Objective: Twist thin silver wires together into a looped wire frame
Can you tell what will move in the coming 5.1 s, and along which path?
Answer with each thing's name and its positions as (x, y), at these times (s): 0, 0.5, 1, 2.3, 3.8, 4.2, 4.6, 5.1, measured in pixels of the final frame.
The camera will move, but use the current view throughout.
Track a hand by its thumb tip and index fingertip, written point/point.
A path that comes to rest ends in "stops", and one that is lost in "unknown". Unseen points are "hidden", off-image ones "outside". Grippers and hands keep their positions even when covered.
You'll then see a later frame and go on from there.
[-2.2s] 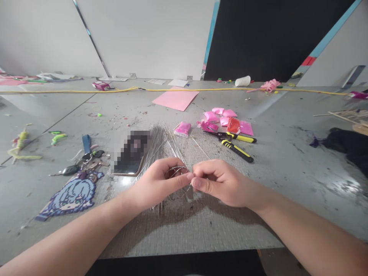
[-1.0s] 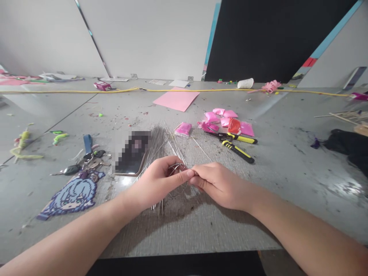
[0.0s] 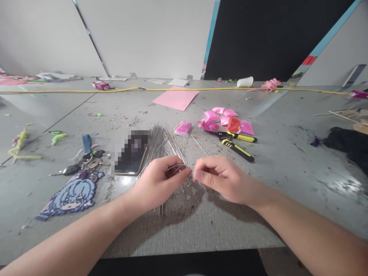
looped silver wire frame: (181, 169) (182, 173) (182, 174) (182, 178) (184, 180) (186, 184) (182, 175) (182, 174)
left hand: (190, 170)/(182, 180) (187, 175)/(182, 182) (189, 177)/(182, 183) (186, 180)/(185, 186) (182, 186)/(181, 189) (183, 191)/(181, 193) (187, 179)/(186, 183) (185, 177)/(185, 183)
right hand: (194, 178)/(200, 184) (190, 178)/(203, 185) (191, 178)/(206, 186) (188, 189)/(202, 190) (188, 191)/(198, 193) (188, 197)/(199, 196) (189, 186)/(199, 188) (190, 181)/(203, 189)

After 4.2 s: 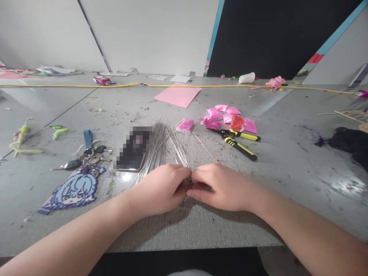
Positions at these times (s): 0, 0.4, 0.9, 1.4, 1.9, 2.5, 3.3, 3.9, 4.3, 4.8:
looped silver wire frame: (188, 181) (184, 173) (184, 171) (185, 172) (184, 172) (185, 174) (186, 177) (187, 180) stops
left hand: (185, 188)/(182, 190) (189, 176)/(188, 180) (187, 175)/(187, 180) (187, 176)/(187, 179) (187, 177)/(187, 180) (186, 179)/(185, 181) (187, 181)/(181, 185) (187, 184)/(181, 186) stops
right hand: (190, 194)/(200, 193) (191, 184)/(201, 186) (193, 179)/(205, 186) (192, 175)/(208, 182) (192, 180)/(201, 187) (192, 183)/(201, 188) (192, 187)/(200, 190) stops

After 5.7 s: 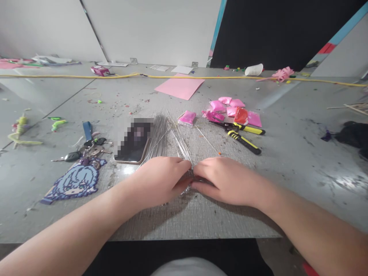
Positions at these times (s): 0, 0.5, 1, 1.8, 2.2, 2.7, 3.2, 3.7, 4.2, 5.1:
looped silver wire frame: (189, 176) (189, 175) (185, 163) (185, 157) (187, 158) (189, 162) (185, 161) (186, 160) (184, 156) (183, 156)
left hand: (187, 179)/(181, 180) (187, 180)/(181, 181) (191, 167)/(189, 169) (193, 159)/(189, 165) (197, 161)/(190, 167) (197, 163)/(188, 173) (193, 166)/(189, 168) (196, 164)/(189, 169) (193, 158)/(187, 164) (190, 160)/(185, 163)
right hand: (194, 185)/(201, 184) (194, 185)/(201, 184) (194, 173)/(204, 177) (206, 168)/(202, 172) (202, 169)/(204, 168) (198, 174)/(203, 177) (199, 167)/(205, 171) (202, 160)/(207, 165) (207, 151)/(203, 159) (203, 164)/(201, 172)

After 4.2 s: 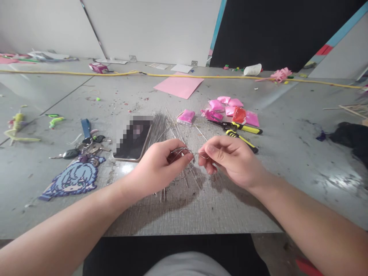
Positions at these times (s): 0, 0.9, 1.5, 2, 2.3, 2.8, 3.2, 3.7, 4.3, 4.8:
looped silver wire frame: (182, 153) (182, 153) (183, 163) (184, 166) (187, 165) (182, 158) (181, 159) (183, 161) stops
left hand: (192, 156)/(186, 162) (189, 158)/(184, 161) (185, 161)/(188, 160) (188, 165)/(193, 165) (192, 168)/(192, 167) (189, 162)/(188, 164) (188, 161)/(186, 163) (192, 164)/(187, 169) (194, 163)/(187, 167) (193, 165)/(187, 171)
right hand: (205, 149)/(201, 157) (201, 162)/(199, 169) (207, 185)/(200, 188) (214, 187)/(217, 199) (212, 172)/(233, 190) (199, 174)/(207, 168) (195, 172)/(202, 166) (194, 177)/(204, 172) (192, 177)/(198, 162) (192, 180)/(191, 161)

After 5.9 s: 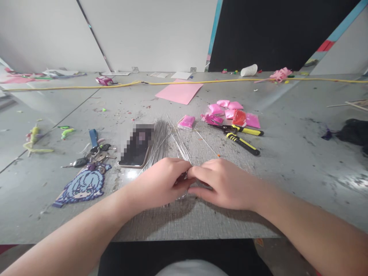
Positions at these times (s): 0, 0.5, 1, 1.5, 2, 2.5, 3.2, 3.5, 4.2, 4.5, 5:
looped silver wire frame: (186, 177) (184, 165) (188, 168) (189, 170) (188, 173) (187, 174) (186, 173) (185, 174) stops
left hand: (188, 182)/(184, 184) (194, 167)/(192, 173) (199, 172)/(197, 173) (200, 176)/(196, 173) (201, 182)/(197, 177) (200, 185)/(198, 177) (194, 187)/(194, 178) (193, 187)/(195, 178) (190, 189)/(194, 180) stops
right hand: (192, 191)/(193, 185) (197, 171)/(189, 168) (198, 169)/(193, 169) (198, 170)/(194, 169) (199, 173)/(194, 175) (197, 176)/(195, 178) (197, 181)/(199, 185) (197, 182)/(200, 187) (196, 186)/(194, 187) stops

